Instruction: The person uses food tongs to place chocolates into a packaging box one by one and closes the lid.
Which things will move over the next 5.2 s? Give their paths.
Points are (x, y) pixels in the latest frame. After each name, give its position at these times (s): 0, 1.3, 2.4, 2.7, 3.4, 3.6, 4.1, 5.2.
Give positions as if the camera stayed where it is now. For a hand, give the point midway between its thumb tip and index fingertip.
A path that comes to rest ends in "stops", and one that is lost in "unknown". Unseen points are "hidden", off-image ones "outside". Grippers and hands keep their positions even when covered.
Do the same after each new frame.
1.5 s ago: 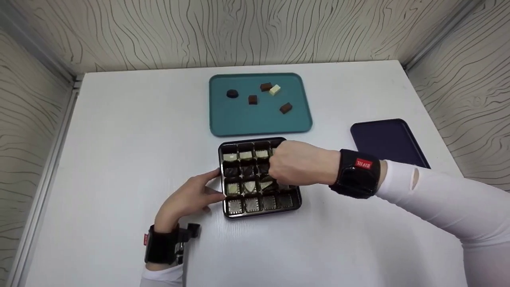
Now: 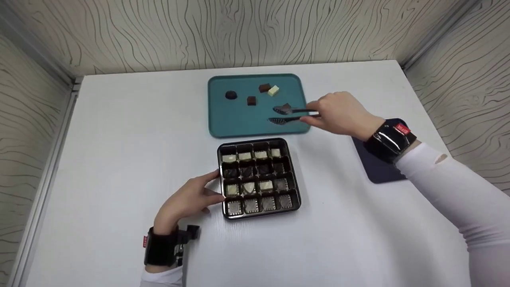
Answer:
metal food tongs: (293, 115) (284, 98) (288, 117) (300, 149) (304, 174) (301, 173) (292, 177) (306, 159)
white chocolate piece: (274, 90) (263, 95) (266, 117) (272, 150) (284, 181) stops
right hand: (315, 127) (303, 108) (306, 130) (319, 160) (327, 181) (324, 180) (315, 183) (326, 164)

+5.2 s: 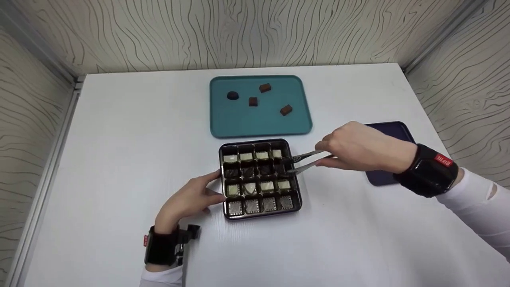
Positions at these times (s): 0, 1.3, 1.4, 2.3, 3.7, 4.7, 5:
metal food tongs: (308, 161) (303, 109) (299, 108) (291, 118) (261, 189) (235, 205) (239, 202)
rectangular brown chocolate: (286, 110) (286, 110) (286, 110) (276, 120) (241, 195) (235, 205) (235, 205)
right hand: (328, 166) (323, 120) (320, 119) (311, 130) (293, 197) (252, 205) (241, 202)

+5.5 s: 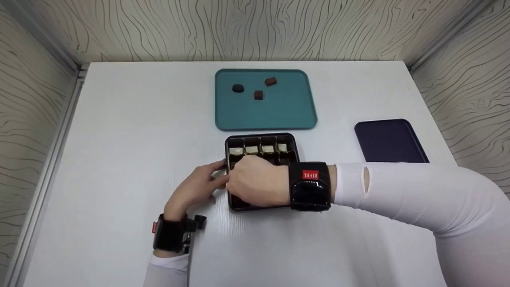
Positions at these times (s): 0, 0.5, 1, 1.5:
metal food tongs: (252, 187) (258, 181) (290, 111) (284, 97)
right hand: (250, 195) (285, 181) (310, 122) (303, 113)

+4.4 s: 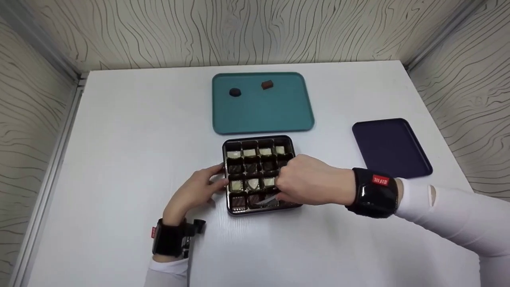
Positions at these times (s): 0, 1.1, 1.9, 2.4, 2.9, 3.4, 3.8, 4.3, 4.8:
metal food tongs: (269, 196) (265, 198) (275, 124) (259, 94) (246, 90) (245, 91) (251, 98) (280, 133) (294, 170)
round dark chocolate: (235, 92) (235, 92) (235, 92) (235, 92) (235, 92) (233, 93) (236, 99) (257, 132) (272, 171)
right hand: (295, 202) (289, 203) (295, 138) (278, 110) (263, 103) (262, 103) (270, 112) (304, 146) (323, 183)

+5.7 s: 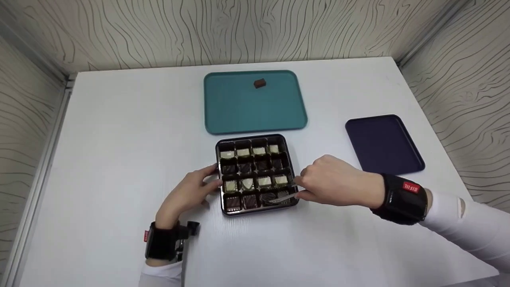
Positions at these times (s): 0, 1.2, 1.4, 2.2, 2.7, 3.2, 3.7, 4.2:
metal food tongs: (285, 193) (276, 194) (275, 194) (276, 195) (274, 193) (276, 191) (273, 192) (271, 193)
right hand: (310, 200) (301, 198) (300, 197) (302, 199) (292, 196) (300, 193) (296, 193) (304, 201)

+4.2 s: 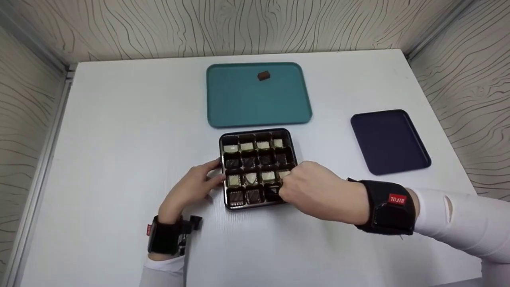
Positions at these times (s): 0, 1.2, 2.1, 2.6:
metal food tongs: (276, 189) (291, 87) (280, 74) (275, 75)
right hand: (309, 198) (309, 101) (294, 88) (292, 87)

